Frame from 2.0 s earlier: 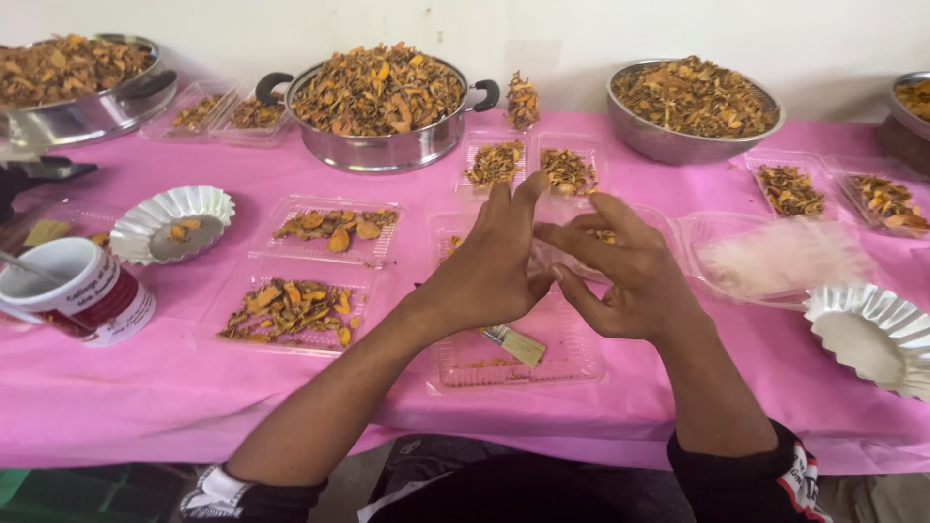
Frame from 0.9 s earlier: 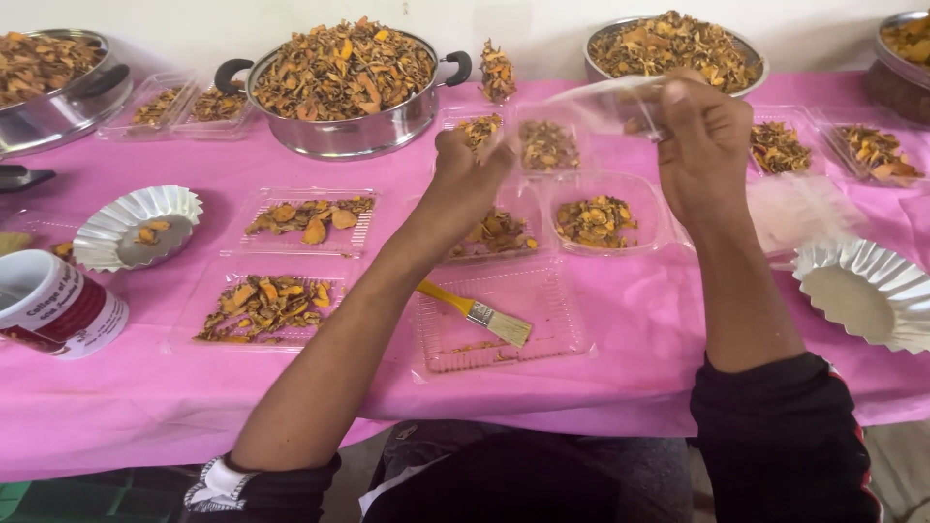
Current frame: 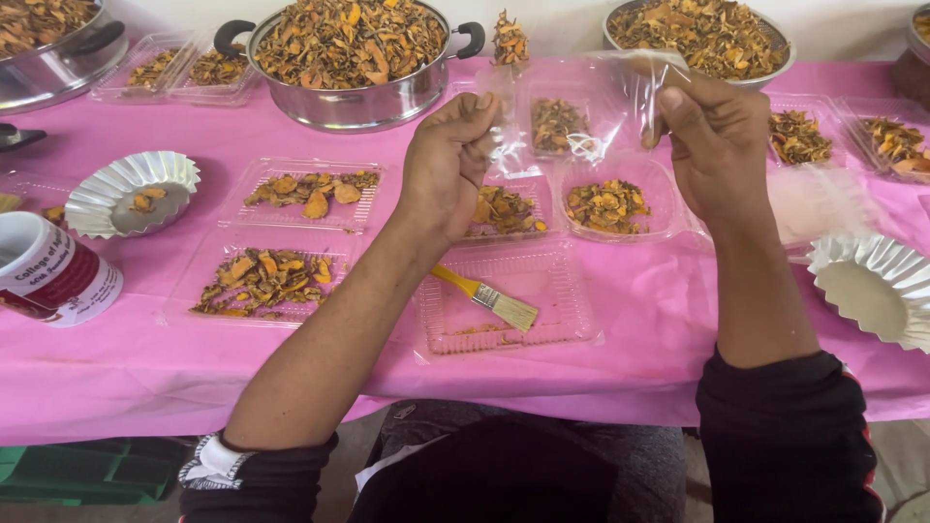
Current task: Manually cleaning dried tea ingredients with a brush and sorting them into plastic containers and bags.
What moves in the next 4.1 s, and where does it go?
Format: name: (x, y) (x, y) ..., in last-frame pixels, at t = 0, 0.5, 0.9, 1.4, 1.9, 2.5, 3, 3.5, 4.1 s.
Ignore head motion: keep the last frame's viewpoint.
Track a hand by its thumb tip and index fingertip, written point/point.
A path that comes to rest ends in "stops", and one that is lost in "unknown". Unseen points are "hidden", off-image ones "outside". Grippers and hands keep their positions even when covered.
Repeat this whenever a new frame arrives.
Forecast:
small clear plastic bag: (578, 109) (575, 113) (577, 116) (579, 118) (586, 109) (585, 104) (572, 117) (559, 120) (593, 139)
left hand: (494, 101)/(482, 116) (491, 105)/(509, 92) (503, 110)/(530, 98) (511, 117)/(526, 117) (512, 123)/(514, 120) (513, 135)/(505, 103) (510, 134)/(511, 110) (487, 133)/(489, 125) (606, 206)/(580, 147)
right hand: (662, 93)/(636, 98) (655, 103)/(649, 99) (653, 105)/(644, 109) (651, 109)/(631, 100) (668, 101)/(656, 75) (654, 108)/(648, 76) (649, 130)/(650, 119) (655, 128)/(632, 122) (628, 141)/(589, 150)

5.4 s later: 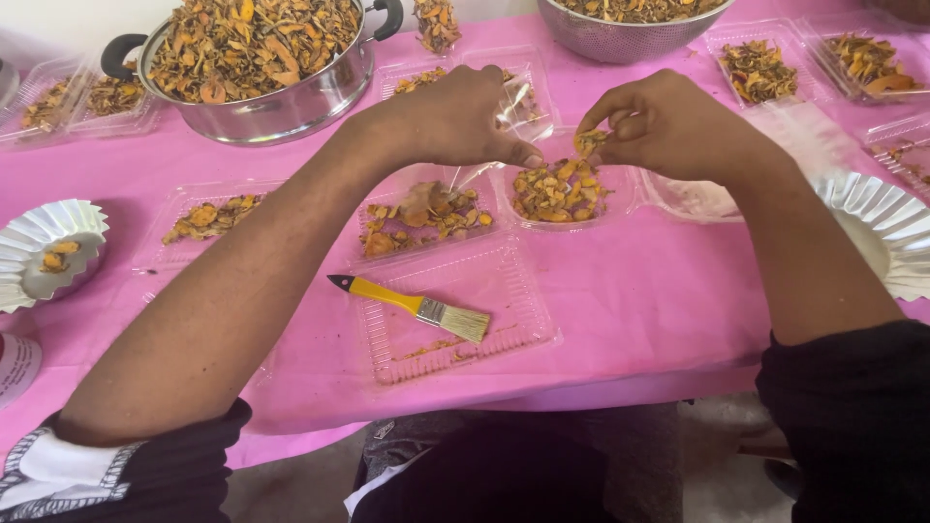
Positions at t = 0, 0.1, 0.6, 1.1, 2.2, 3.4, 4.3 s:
small clear plastic bag: (511, 113) (518, 113) (536, 119) (518, 115) (513, 113) (494, 118) (506, 118)
bunch of dried orange tea slices: (589, 142) (596, 131) (552, 118) (556, 192) (545, 195) (551, 191) (580, 111)
left hand: (541, 166)/(499, 124) (551, 174)/(508, 132) (565, 177)/(524, 111) (548, 174)/(504, 106) (527, 175)/(499, 119) (514, 180)/(475, 115) (523, 185)/(482, 125)
right hand: (590, 162)/(582, 142) (589, 150)/(591, 129) (538, 113)/(553, 90) (593, 154)/(572, 141) (561, 193)/(558, 190) (563, 202)/(544, 173) (575, 128)/(581, 116)

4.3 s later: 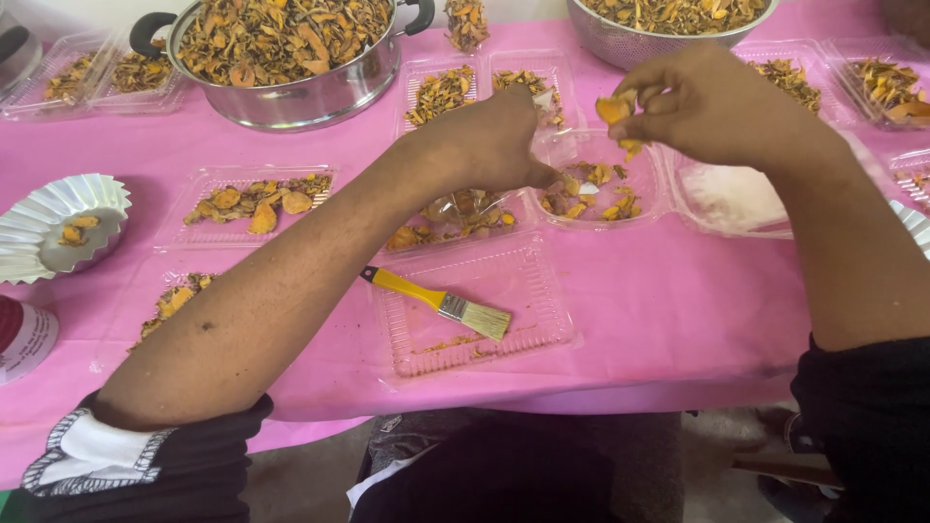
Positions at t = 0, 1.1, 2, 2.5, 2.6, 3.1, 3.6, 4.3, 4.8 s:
small clear plastic bag: (543, 119) (565, 110) (556, 113) (540, 113) (536, 115) (537, 124) (537, 117) stops
bunch of dried orange tea slices: (618, 116) (577, 110) (593, 192) (577, 187) (570, 190) (558, 188) (567, 172) (547, 112) (568, 198)
left hand: (557, 186)/(517, 124) (598, 167)/(569, 146) (584, 158)/(539, 96) (560, 173)/(514, 102) (559, 177)/(511, 101) (551, 182)/(513, 115) (554, 181)/(514, 114) (568, 162)/(527, 118) (554, 176)/(508, 114)
right hand: (611, 134)/(618, 121) (594, 83)/(590, 59) (616, 116)/(572, 99) (585, 218)/(558, 177) (579, 221)/(549, 180) (536, 206)/(572, 202) (563, 194)/(556, 180) (528, 109)/(559, 94) (584, 222)/(545, 157)

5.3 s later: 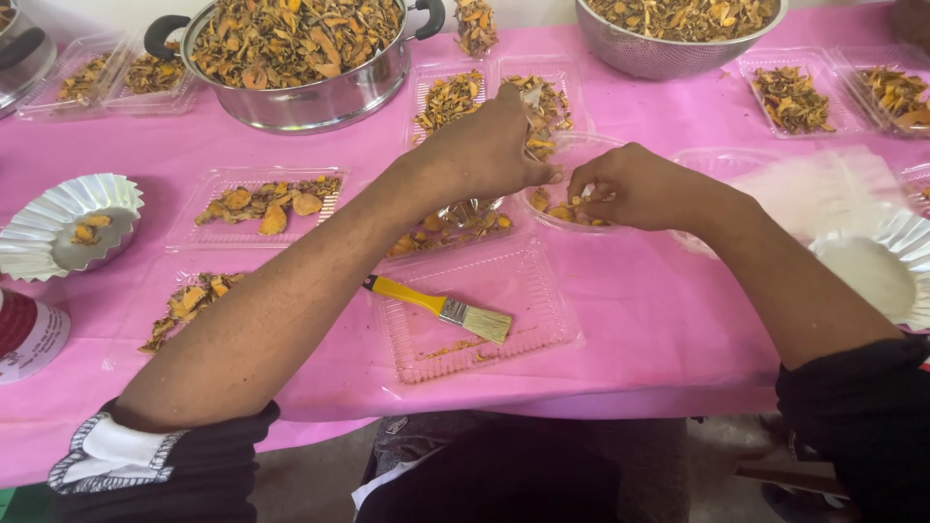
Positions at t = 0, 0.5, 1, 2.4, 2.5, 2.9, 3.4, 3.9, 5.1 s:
small clear plastic bag: (539, 125) (538, 126) (537, 125) (541, 114) (541, 113) (537, 109) (527, 111) (548, 84) (538, 101)
bunch of dried orange tea slices: (578, 208) (558, 199) (564, 197) (542, 123) (541, 120) (533, 118) (524, 114) hidden (529, 105)
left hand: (555, 177)/(517, 118) (558, 182)/(518, 121) (558, 182)/(516, 124) (569, 155)/(529, 113) (572, 154)/(521, 115) (580, 144)/(526, 96) (550, 149)/(503, 105) (571, 122)/(537, 81) (561, 132)/(517, 91)
right hand: (589, 210)/(574, 208) (559, 213)/(561, 207) (553, 211)/(556, 209) (600, 132)/(530, 95) (627, 105)/(577, 97) (597, 118)/(542, 115) (619, 182)/(580, 163) (631, 180)/(607, 179) (623, 178)/(605, 197)

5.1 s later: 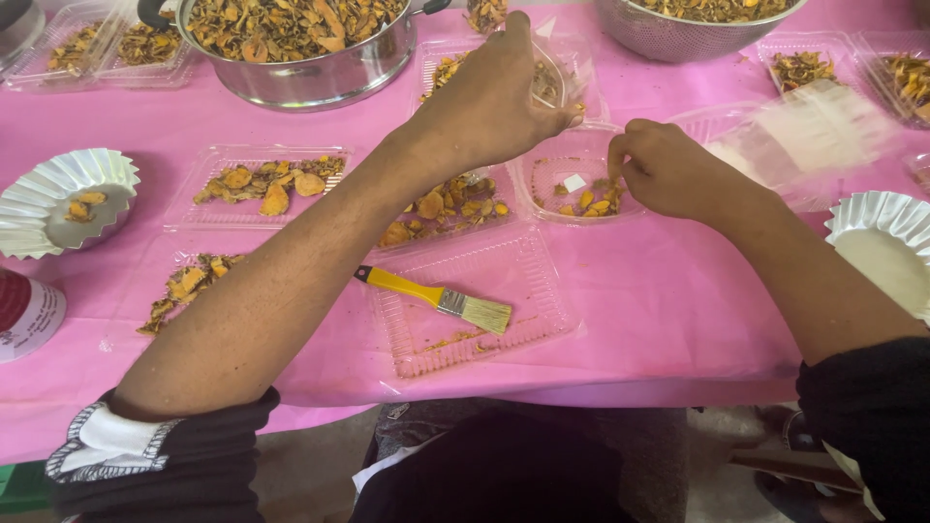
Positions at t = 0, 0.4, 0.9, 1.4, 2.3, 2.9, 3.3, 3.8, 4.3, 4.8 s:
small clear plastic bag: (555, 80) (555, 80) (543, 78) (544, 75) (549, 80) (576, 86) (560, 89) (546, 94) (555, 93) (554, 94)
bunch of dried orange tea slices: (546, 84) (547, 84) (535, 81) (536, 81) (539, 83) (567, 91) (553, 92) (542, 99) stops
left hand: (579, 113)/(534, 69) (582, 113)/(538, 66) (563, 109)/(500, 95) (569, 105)/(503, 94) (577, 101)/(544, 48) (602, 132)/(555, 72) (593, 128)/(563, 133) (573, 137)/(523, 70) (573, 137)/(530, 80) (574, 139)/(525, 73)
right hand: (637, 164)/(617, 184) (628, 177)/(603, 166) (581, 216)/(612, 208) (581, 211)/(614, 204) (602, 210)/(615, 192) (649, 19)/outside (642, 57)/(615, 37) (585, 210)/(550, 189) (576, 212)/(547, 204) (573, 209)/(550, 209)

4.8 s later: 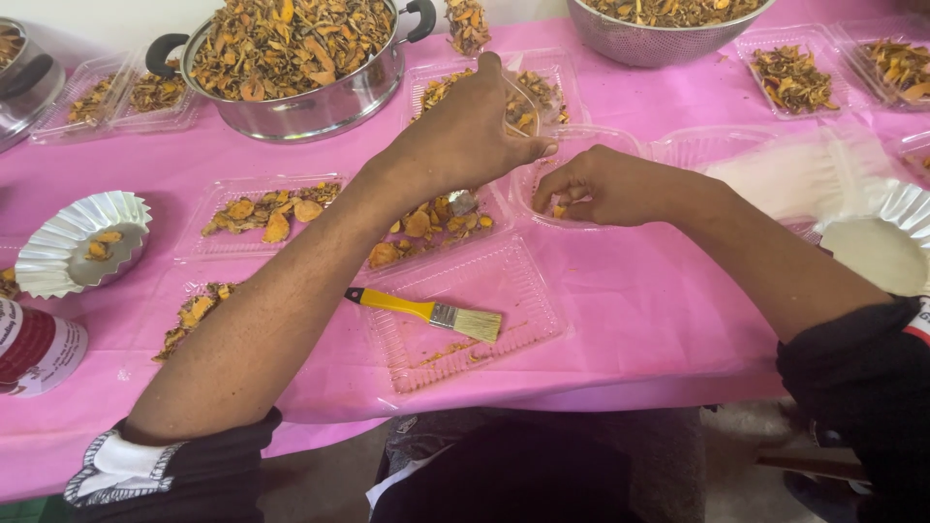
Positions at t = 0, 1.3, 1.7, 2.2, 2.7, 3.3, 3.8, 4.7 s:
small clear plastic bag: (527, 108) (523, 105) (522, 113) (524, 110) (519, 111) (514, 120) (504, 121) (512, 123)
bunch of dried orange tea slices: (522, 112) (521, 112) (519, 121) (522, 119) (517, 121) (510, 125) (499, 129) (510, 130)
left hand: (550, 148)/(500, 91) (550, 146)/(503, 96) (543, 154)/(495, 87) (550, 148)/(487, 66) (545, 156)/(487, 80) (538, 167)/(494, 104) (525, 163)/(486, 124) (537, 171)/(495, 96)
right hand: (560, 215)/(538, 217) (550, 53)/(551, 49) (549, 216)/(536, 202) (548, 222)/(538, 225) (567, 195)/(559, 190) (586, 107)/(585, 100) (600, 226)/(588, 211) (630, 108)/(630, 119)

